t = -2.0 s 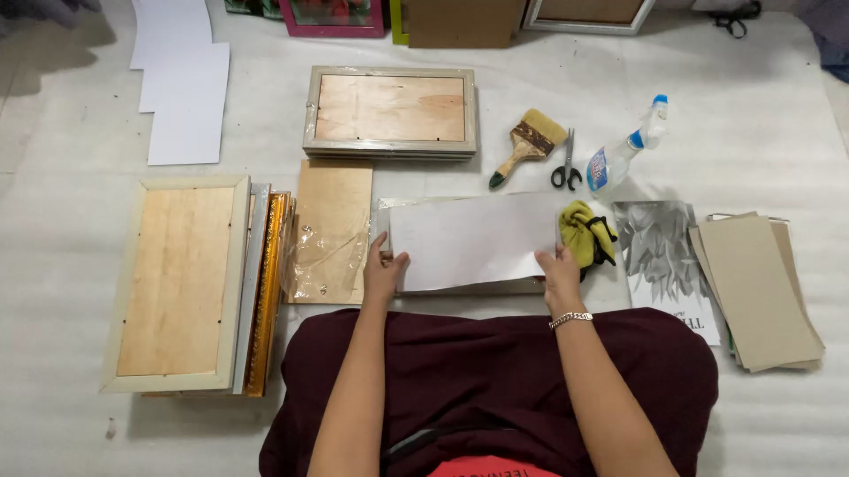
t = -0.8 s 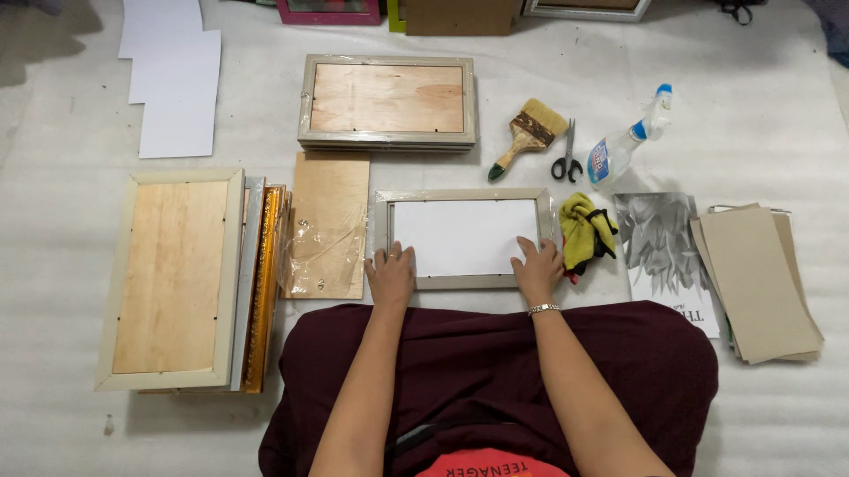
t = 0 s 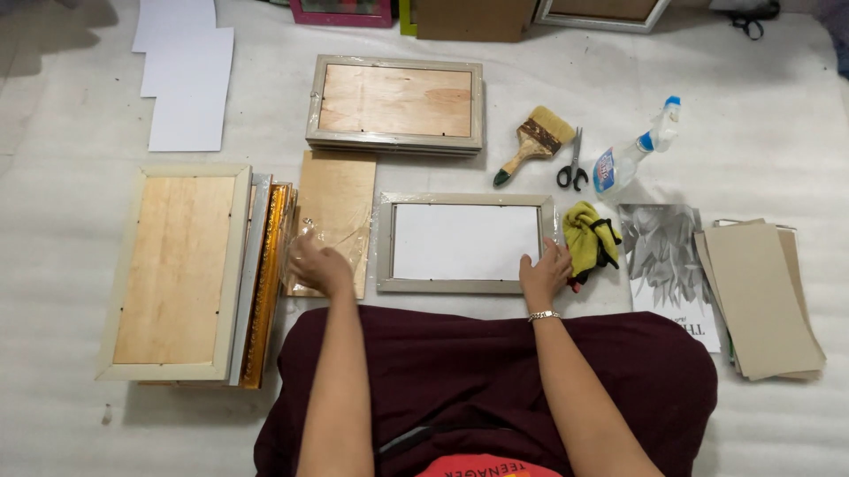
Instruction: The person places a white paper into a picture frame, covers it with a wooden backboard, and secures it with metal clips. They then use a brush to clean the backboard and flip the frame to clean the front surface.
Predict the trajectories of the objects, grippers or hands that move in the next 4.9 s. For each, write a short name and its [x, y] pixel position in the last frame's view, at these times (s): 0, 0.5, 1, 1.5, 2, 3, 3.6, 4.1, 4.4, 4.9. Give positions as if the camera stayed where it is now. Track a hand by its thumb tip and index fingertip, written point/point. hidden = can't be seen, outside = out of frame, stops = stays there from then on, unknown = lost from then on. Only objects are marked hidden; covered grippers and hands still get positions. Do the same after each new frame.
clear plastic sheet: [333, 252] [327, 257] [394, 247] [458, 240] stops
left hand: [322, 253]/[312, 232] [296, 240]/[302, 248] [386, 206]/[389, 216] [520, 269]/[526, 246] [412, 263]/[408, 247] [417, 273]/[416, 255] [418, 269]/[417, 254] [416, 258]/[392, 235] stops
right hand: [524, 257]/[544, 238] [524, 259]/[532, 245] [494, 257]/[497, 248] [525, 226]/[496, 240] [509, 253]/[530, 236] [534, 246]/[547, 237] [516, 253]/[519, 235] [518, 253]/[525, 234] stops

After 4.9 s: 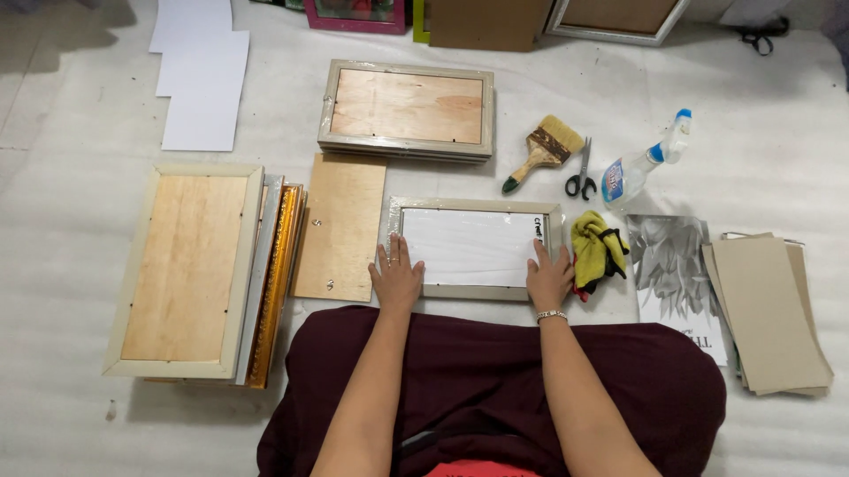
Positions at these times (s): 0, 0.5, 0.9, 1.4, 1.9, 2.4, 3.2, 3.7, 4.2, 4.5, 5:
clear plastic sheet: [472, 246] [520, 238] stops
wooden backboard with hangers: [341, 227] [341, 227] [339, 231] [341, 232] [354, 230] [436, 188] [400, 220] [415, 243] [420, 243] [422, 242] [431, 240]
left hand: [421, 262]/[402, 241] [348, 241]/[330, 240] [319, 260]/[300, 264] [330, 258]/[302, 270] [295, 260]/[286, 254] [374, 255]/[359, 237] [318, 245]/[307, 230] [335, 245]/[331, 231] [344, 244]/[342, 229] [348, 243]/[345, 230] [358, 244]/[353, 234]
right hand: [529, 262]/[535, 242] [529, 250]/[540, 232] [365, 279]/[374, 267] [350, 282]/[370, 262] [378, 257]/[380, 253] [408, 259]/[417, 243] [551, 256]/[553, 235] [537, 254]/[537, 235] [529, 255]/[539, 234] [530, 251]/[541, 229] [528, 267]/[533, 239]

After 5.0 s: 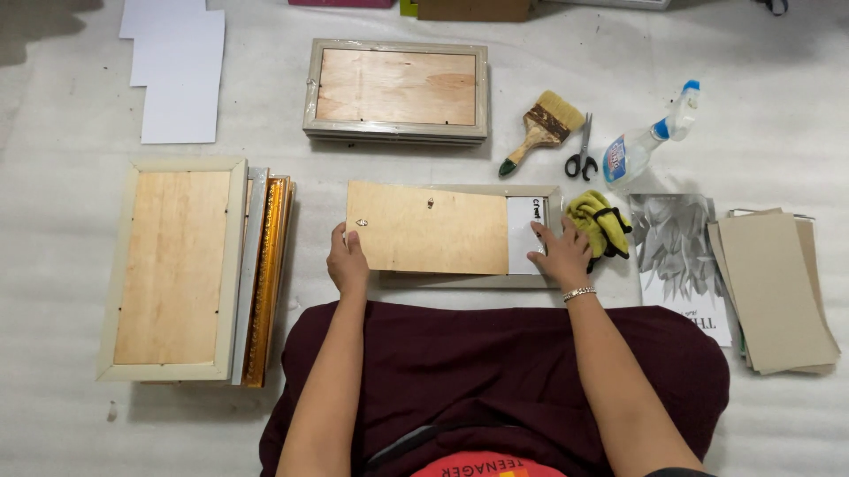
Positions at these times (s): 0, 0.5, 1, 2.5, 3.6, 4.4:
wooden backboard with hangers: [428, 229] [430, 234] [449, 235] [469, 237] stops
left hand: [353, 236]/[347, 225] [384, 249]/[346, 231] [402, 247]/[365, 228] [417, 252]/[389, 227] [407, 239]/[405, 228] [402, 247]/[389, 233]

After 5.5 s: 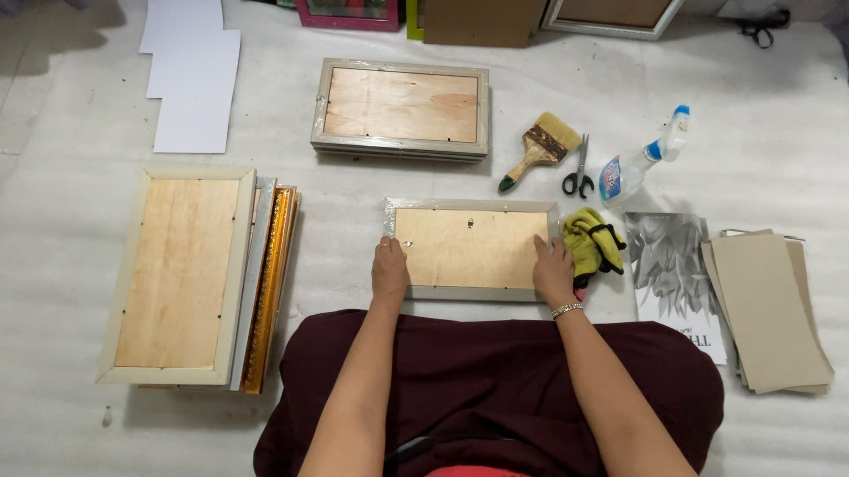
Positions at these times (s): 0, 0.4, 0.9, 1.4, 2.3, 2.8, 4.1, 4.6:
left hand: [403, 257]/[396, 247] [411, 271]/[402, 249] [426, 283]/[420, 278] [435, 290]/[425, 282] [434, 288]/[427, 282] [437, 294]/[427, 284] [444, 293]/[432, 279] [445, 291]/[433, 279]
right hand: [539, 262]/[537, 237] [512, 276]/[516, 271] [506, 292]/[510, 286] [503, 296]/[509, 287] [501, 295]/[508, 287] [499, 292]/[505, 286] [520, 237]/[523, 228] [511, 229]/[507, 221]

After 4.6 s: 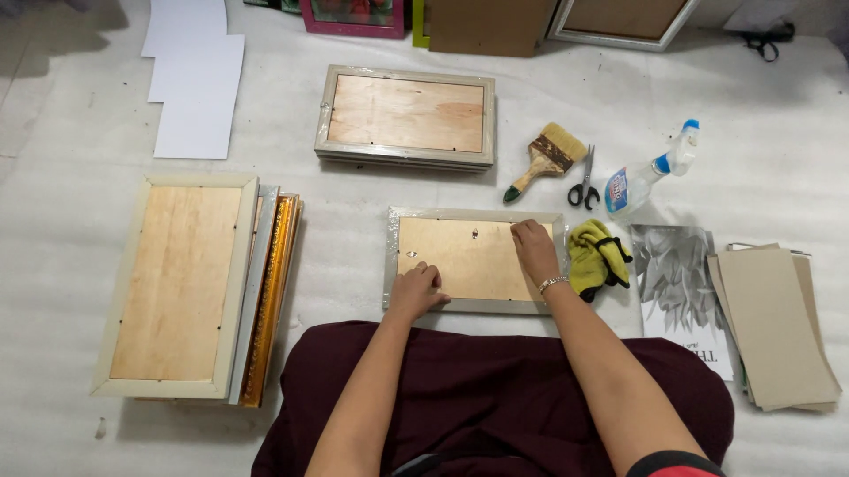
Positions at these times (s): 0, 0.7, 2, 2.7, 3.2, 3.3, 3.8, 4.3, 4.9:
right hand: [515, 238]/[511, 229] [509, 230]/[511, 224] [503, 218]/[502, 212] [436, 228]/[435, 218] [436, 225]/[439, 221] [437, 221]/[439, 222] [436, 219]/[440, 222] [450, 261]/[454, 234] [540, 290]/[554, 268]

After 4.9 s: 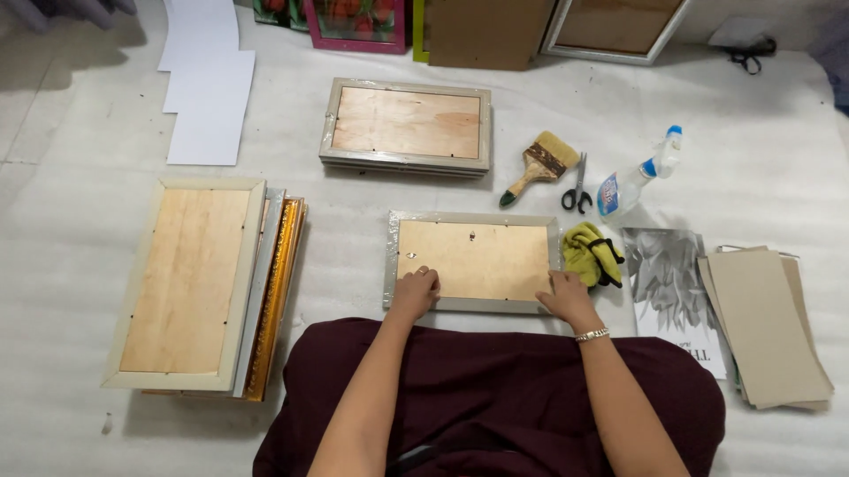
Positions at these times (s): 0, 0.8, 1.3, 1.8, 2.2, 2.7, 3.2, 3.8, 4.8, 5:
yellow cleaning cloth: [592, 254] [621, 263] [610, 254] stops
wide wooden paintbrush: [541, 164] [541, 164] [541, 164] [541, 164] [543, 161] [572, 197] [569, 266] [580, 213] [521, 287] [458, 277]
left hand: [439, 298]/[433, 289] [434, 292]/[430, 283] [401, 283]/[375, 267] [404, 277]/[376, 264] [407, 275]/[378, 262] [406, 276]/[378, 263] [408, 272]/[360, 253] [396, 261]/[359, 253] [389, 255]/[359, 253] [378, 254]/[357, 255]
right hand: [535, 293]/[548, 272] [571, 280]/[587, 270] [540, 284]/[553, 273] [526, 235]/[533, 223] [501, 201]/[508, 194] [597, 205]/[615, 196] [552, 258]/[552, 244] [564, 204]/[570, 188] [510, 301]/[507, 283] [447, 291]/[444, 275]

